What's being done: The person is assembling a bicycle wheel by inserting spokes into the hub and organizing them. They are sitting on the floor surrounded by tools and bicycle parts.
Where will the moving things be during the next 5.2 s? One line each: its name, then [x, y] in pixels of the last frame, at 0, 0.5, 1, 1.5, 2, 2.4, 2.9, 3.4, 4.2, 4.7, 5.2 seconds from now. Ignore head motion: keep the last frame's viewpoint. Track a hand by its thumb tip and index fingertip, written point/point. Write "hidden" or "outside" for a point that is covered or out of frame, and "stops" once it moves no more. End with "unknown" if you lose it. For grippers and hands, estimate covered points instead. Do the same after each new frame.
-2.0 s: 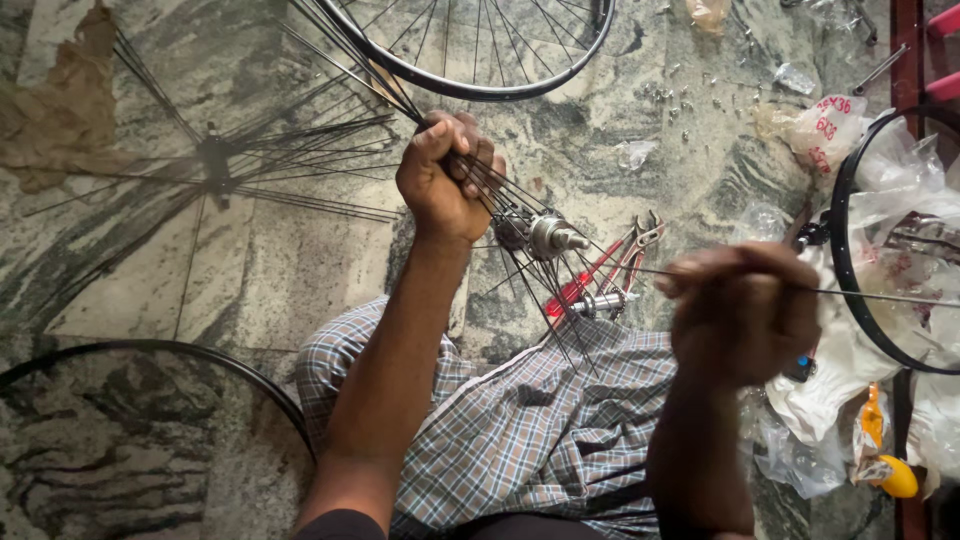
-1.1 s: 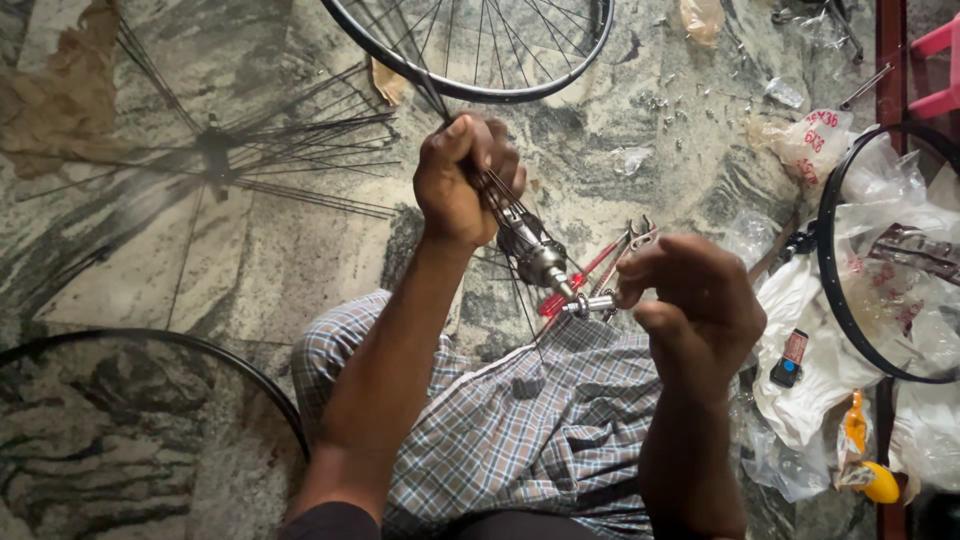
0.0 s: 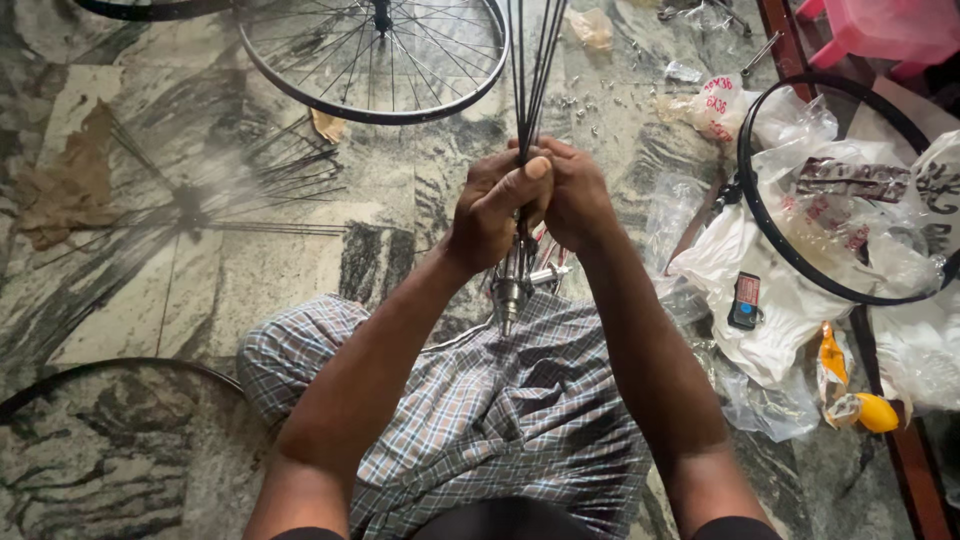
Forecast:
silver hub with black spokes: [514, 278] [497, 245] [489, 184] [491, 219] [516, 252] [529, 248] [547, 256] [547, 247] [537, 216] [534, 219] [543, 221]
left hand: [531, 162]/[535, 202] [490, 149]/[504, 187] [482, 129]/[503, 163] [470, 129]/[497, 127] [530, 165]/[546, 171] [528, 171]/[550, 182] [575, 181]/[584, 198] [582, 162]/[581, 175] [658, 132]/[616, 65] [511, 208]/[505, 175] [504, 216]/[517, 193]
right hand: [527, 152]/[516, 139] [533, 143]/[529, 146] [515, 108]/[508, 92] [527, 168]/[530, 154] [557, 143]/[575, 112] [588, 142]/[585, 140] [585, 155]/[582, 154] [563, 169]/[561, 152] [515, 188]/[527, 156] [575, 170]/[570, 146] [583, 169]/[579, 147]

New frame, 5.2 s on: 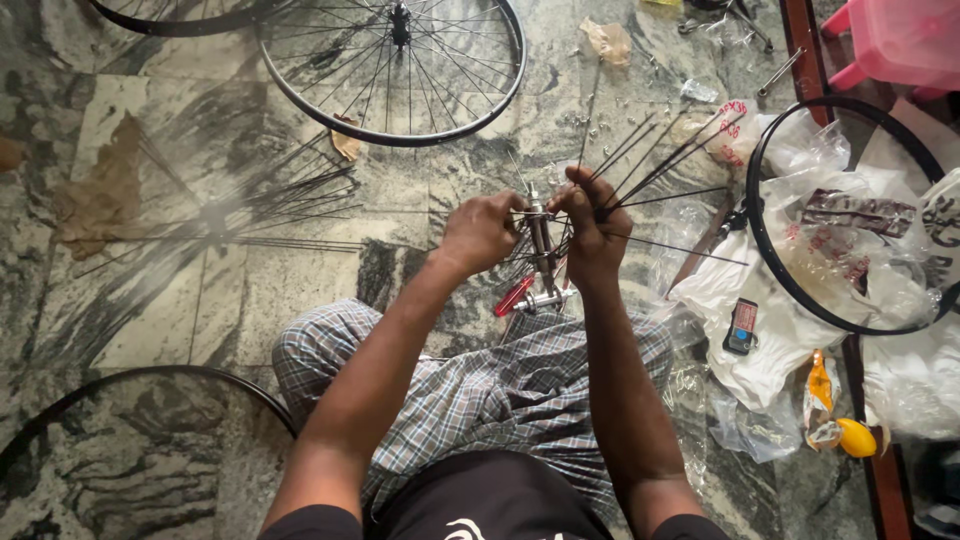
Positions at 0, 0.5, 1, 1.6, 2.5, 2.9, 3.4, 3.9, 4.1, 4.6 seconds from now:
silver hub with black spokes: [540, 240] [552, 237] [529, 240] [535, 231] [528, 247] [510, 218] [511, 226] [523, 221] [510, 227] [485, 237]
left hand: [506, 234]/[518, 213] [587, 163]/[572, 166] [506, 221]/[504, 223] [492, 224]/[497, 227] [575, 169]/[564, 169] [501, 218]/[507, 196] [491, 255]/[493, 250] [527, 206]/[517, 212] [554, 194]/[541, 202] [474, 269]/[469, 236]
right hand: [574, 194]/[571, 173] [567, 202]/[572, 165] [597, 176]/[581, 156] [606, 174]/[592, 154] [598, 169]/[570, 140] [606, 159]/[566, 131] [632, 157]/[584, 133] [598, 146]/[559, 125] [581, 144]/[537, 127] [580, 132]/[530, 125]

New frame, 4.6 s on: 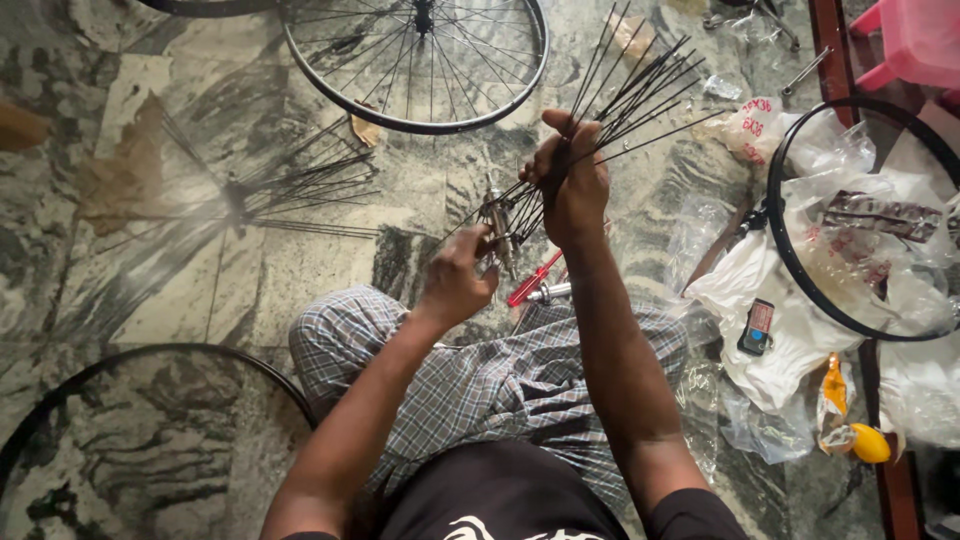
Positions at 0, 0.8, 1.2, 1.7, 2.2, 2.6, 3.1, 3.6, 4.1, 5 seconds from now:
silver hub with black spokes: [499, 233] [541, 220] [542, 222] [530, 209] [501, 204] [502, 205] [493, 233] [475, 223] [480, 240] [483, 246]
left hand: [487, 265]/[484, 232] [505, 219]/[504, 225] [553, 216]/[531, 226] [545, 231]/[514, 155] [494, 130]/[500, 127] [525, 130]/[509, 136] [518, 144]/[516, 152] [439, 106]/[461, 134] [434, 114]/[472, 142] [423, 125]/[474, 149]
right hand: [598, 128]/[547, 121] [635, 128]/[594, 114] [610, 126]/[566, 114] [588, 119]/[545, 112] [533, 159]/[553, 127] [521, 216]/[514, 199] [525, 162]/[514, 162] [643, 196]/[615, 189] [516, 228]/[512, 240] [516, 206]/[514, 200]

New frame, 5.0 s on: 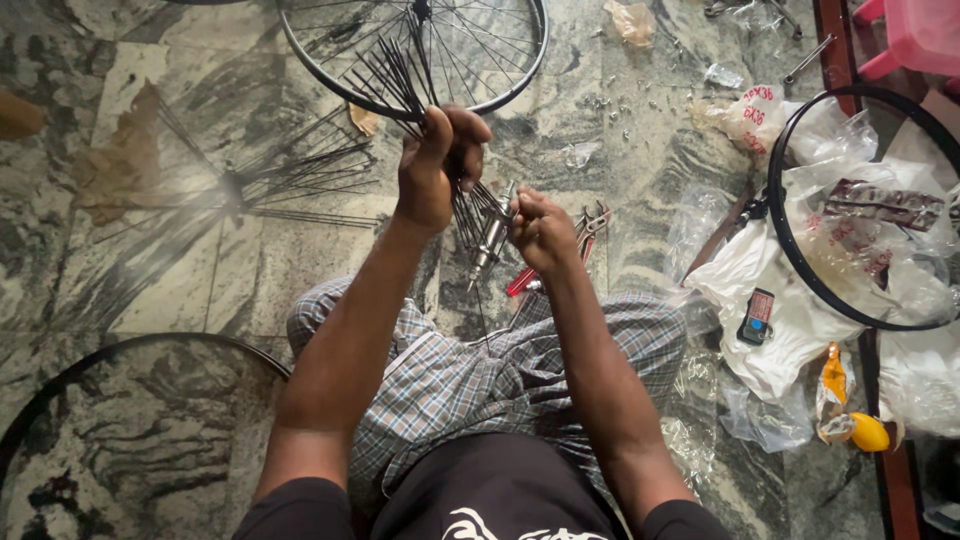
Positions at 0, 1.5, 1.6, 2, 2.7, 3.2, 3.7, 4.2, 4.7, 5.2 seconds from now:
silver hub with black spokes: [490, 237] [490, 228] [488, 232] [497, 230] [482, 193] [498, 152] [732, 321] [717, 443] [729, 436] [720, 406]
left hand: [428, 111]/[481, 137] [413, 111]/[463, 152] [411, 109]/[462, 156] [436, 113]/[478, 160] [458, 5]/[463, 50] [464, 35]/[455, 42] [750, 250]/[736, 244] [730, 392]/[718, 393] [719, 395]/[696, 401] [736, 340]/[725, 341]
right hand: [524, 194]/[523, 189] [495, 242]/[503, 226] [500, 244]/[509, 235] [516, 250]/[521, 234] [479, 282]/[465, 223] [509, 280]/[503, 271] [673, 388]/[698, 372] [676, 484]/[705, 471] [709, 474]/[747, 461] [707, 373]/[754, 353]

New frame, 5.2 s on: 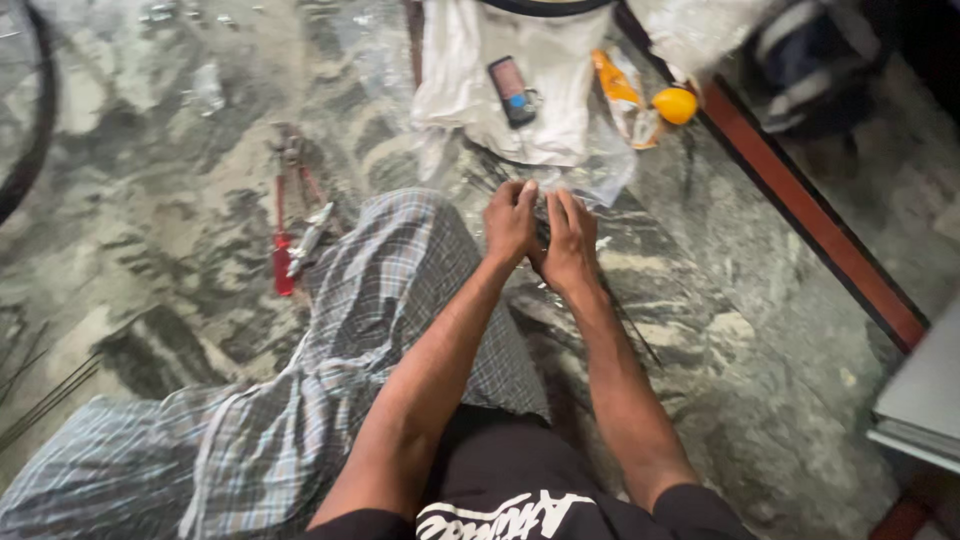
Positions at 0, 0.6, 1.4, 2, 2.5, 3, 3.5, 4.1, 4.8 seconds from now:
black hub with black spokes: outside outside outside outside [111, 419] [91, 376] [75, 412] [71, 437] [103, 453]
left hand: [532, 183]/[527, 185] [178, 311]/[156, 285] outside outside [63, 397]/[47, 396] [88, 384]/[88, 394] [47, 372]/[100, 380] [39, 390]/[50, 378] [59, 393]/[72, 379]
right hand: [529, 240]/[551, 193] [209, 325]/[169, 275] [32, 468]/outside [111, 399]/[76, 371] [246, 327]/[234, 318] [231, 312]/[221, 300] [200, 324]/[199, 323] [210, 330]/[208, 327] [181, 431]/[177, 409]

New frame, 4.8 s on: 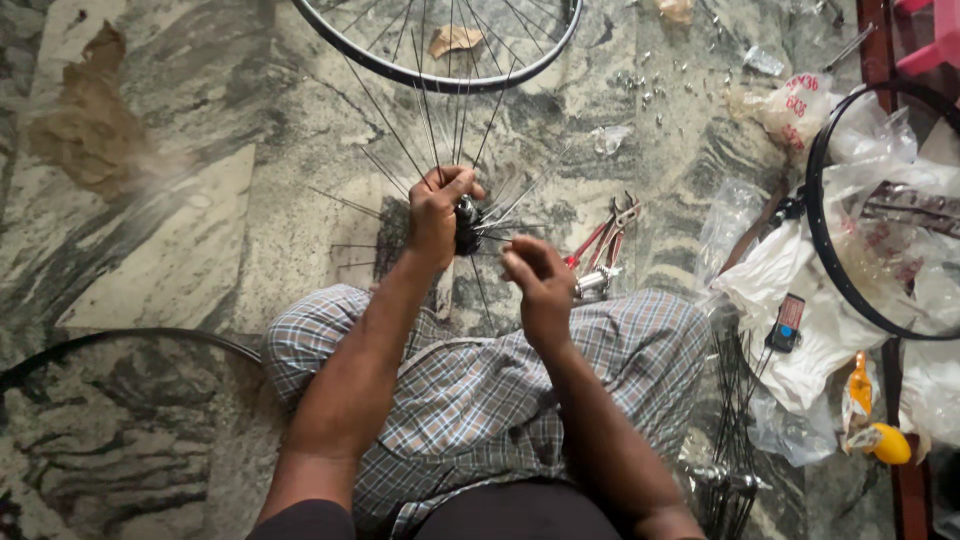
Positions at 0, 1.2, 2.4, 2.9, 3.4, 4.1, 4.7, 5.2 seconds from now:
black hub with black spokes: [463, 226] [460, 219] [510, 217] [508, 195] [502, 186] [536, 225] [545, 201] [546, 206]
left hand: [466, 176]/[471, 175] [447, 157]/[467, 162] [524, 132]/[542, 144] [508, 113]/[529, 129] [508, 119]/[517, 116] [540, 151]/[577, 113] [536, 131]/[500, 64] [538, 139]/[489, 68]
right hand: [513, 257]/[515, 244] [538, 222]/[517, 221] [524, 177]/[538, 160] [537, 185]/[552, 162] [521, 224]/[515, 231] [580, 146]/[564, 146] [564, 163]/[561, 146] [551, 168]/[546, 169]

